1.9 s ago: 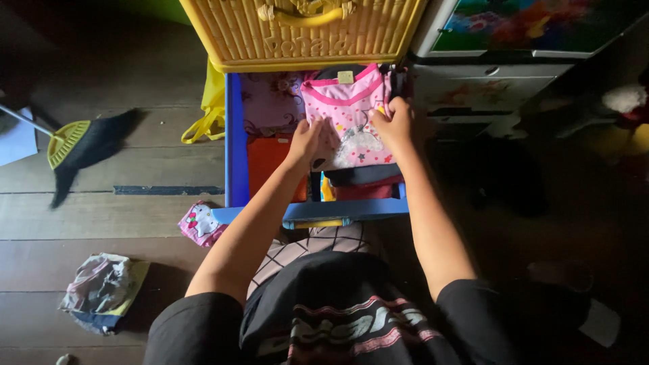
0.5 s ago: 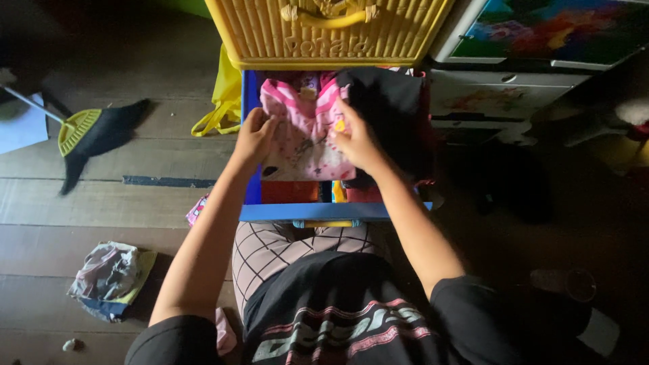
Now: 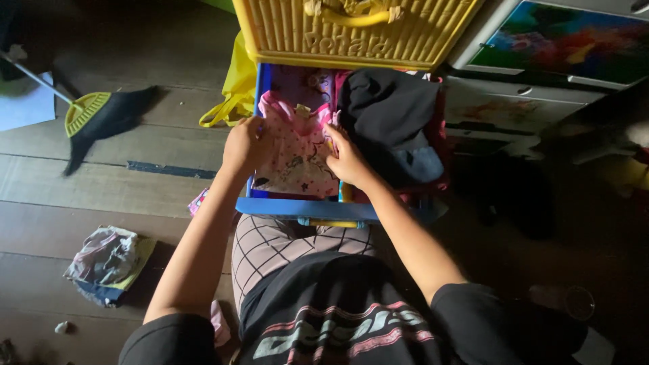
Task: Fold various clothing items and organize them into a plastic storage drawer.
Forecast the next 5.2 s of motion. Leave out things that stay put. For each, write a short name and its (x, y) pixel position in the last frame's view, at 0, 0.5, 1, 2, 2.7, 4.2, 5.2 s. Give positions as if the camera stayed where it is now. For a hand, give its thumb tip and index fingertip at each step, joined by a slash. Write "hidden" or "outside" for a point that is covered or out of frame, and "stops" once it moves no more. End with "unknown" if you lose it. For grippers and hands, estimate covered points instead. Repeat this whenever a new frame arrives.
pink patterned child's shirt: (295, 150) (291, 160) (295, 159) (305, 160) (305, 167) (305, 170) (302, 160)
left hand: (269, 130)/(266, 127) (271, 139)/(266, 131) (275, 150)/(275, 139) (296, 172)/(300, 150) (300, 171)/(303, 150) (298, 158)/(300, 137) (300, 170)/(299, 164)
right hand: (328, 156)/(324, 124) (335, 171)/(326, 138) (333, 172)/(327, 143) (325, 177)/(320, 170) (330, 184)/(327, 182) (334, 174)/(333, 173) (335, 181)/(332, 178)

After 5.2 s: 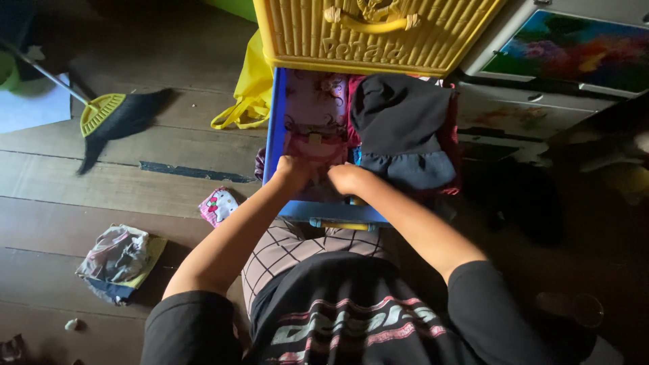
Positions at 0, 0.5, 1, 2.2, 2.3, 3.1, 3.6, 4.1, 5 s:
pink patterned child's shirt: (315, 162) (330, 165) stops
black garment with gray-blue cuffs: (404, 130) (396, 145) (404, 136) (407, 134) (404, 140) (394, 132) (393, 133) (371, 132) (352, 122)
left hand: (307, 173)/(306, 167) (355, 152)/(348, 148) (383, 122)/(363, 123) (395, 98)/(403, 103) (394, 103)/(393, 105) (373, 130)/(353, 101) (378, 119)/(380, 115) (364, 104)/(350, 88) (328, 90)/(355, 95)
right hand: (341, 185)/(338, 182) (394, 131)/(397, 117) (429, 119)/(442, 117) (426, 117)/(422, 99) (421, 124)/(419, 103) (413, 105)/(442, 75) (410, 117)/(406, 102) (379, 109)/(383, 115) (390, 89)/(389, 80)

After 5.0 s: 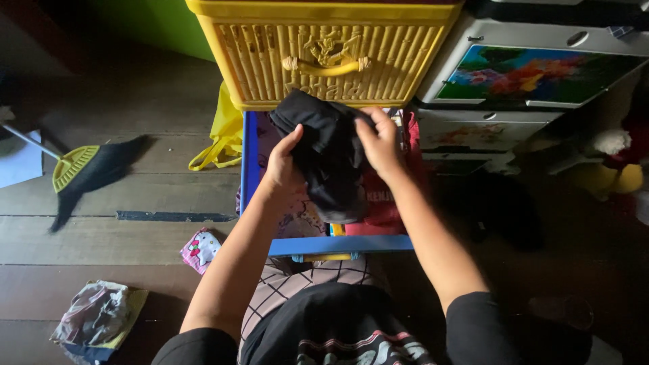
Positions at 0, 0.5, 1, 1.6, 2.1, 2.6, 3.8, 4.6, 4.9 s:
black garment with gray-blue cuffs: (327, 152) (357, 129) (363, 123) (363, 131) (364, 134) (357, 126) (341, 138) (324, 163) (321, 158)
left hand: (299, 127)/(325, 129) (293, 116)/(302, 113) (287, 97)/(280, 85) (275, 96)/(283, 95) (311, 144)/(296, 85) (276, 82)/(270, 73) (231, 62)/(230, 67) (347, 140)/(342, 105) (323, 113)/(328, 96)
right hand: (358, 121)/(356, 112) (433, 94)/(426, 90) (453, 91)/(449, 85) (439, 94)/(443, 95) (433, 97)/(436, 93) (427, 121)/(431, 91) (444, 117)/(441, 105) (362, 105)/(352, 99) (360, 109)/(348, 101)

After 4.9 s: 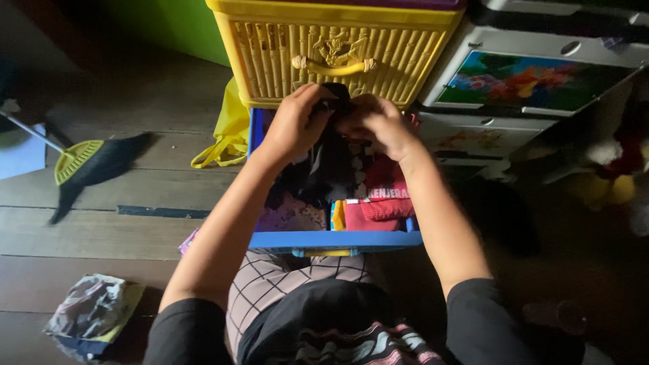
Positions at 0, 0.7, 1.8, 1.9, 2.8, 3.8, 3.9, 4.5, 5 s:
black garment with gray-blue cuffs: (324, 157) (305, 120) (335, 117) (337, 114) (337, 122) (342, 150) (336, 155) (330, 148) (324, 141)
left hand: (328, 112)/(333, 96) (253, 61)/(256, 54) (318, 62)/(308, 19) (329, 63)/(319, 21) (348, 93)/(332, 31) (325, 176)/(334, 169) (323, 173)/(338, 162) (320, 144)/(329, 124) (322, 137)/(327, 118)
right hand: (364, 110)/(351, 102) (380, 119)/(386, 116) (373, 68)/(367, 58) (365, 67)/(360, 56) (350, 82)/(365, 74) (379, 77)/(386, 88) (370, 90)/(381, 102) (368, 103)/(349, 111) (352, 117)/(337, 120)

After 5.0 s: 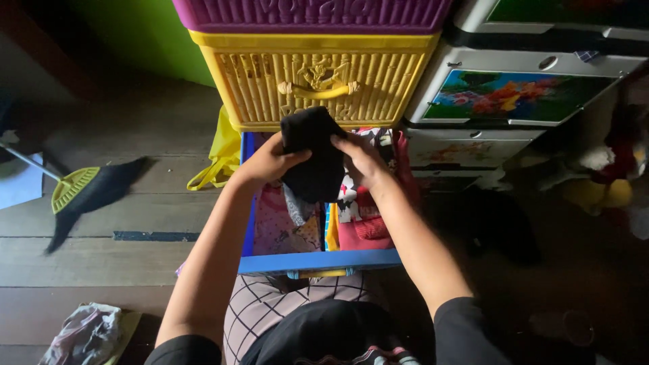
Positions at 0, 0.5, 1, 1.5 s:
black garment with gray-blue cuffs: (312, 159) (322, 149) (317, 150) (329, 151)
left hand: (310, 156)/(314, 136) (310, 139)/(296, 129) (307, 126)/(304, 117) (313, 139)/(310, 111)
right hand: (338, 135)/(324, 137) (341, 130)/(345, 127) (334, 140)/(336, 119) (345, 128)/(347, 116)

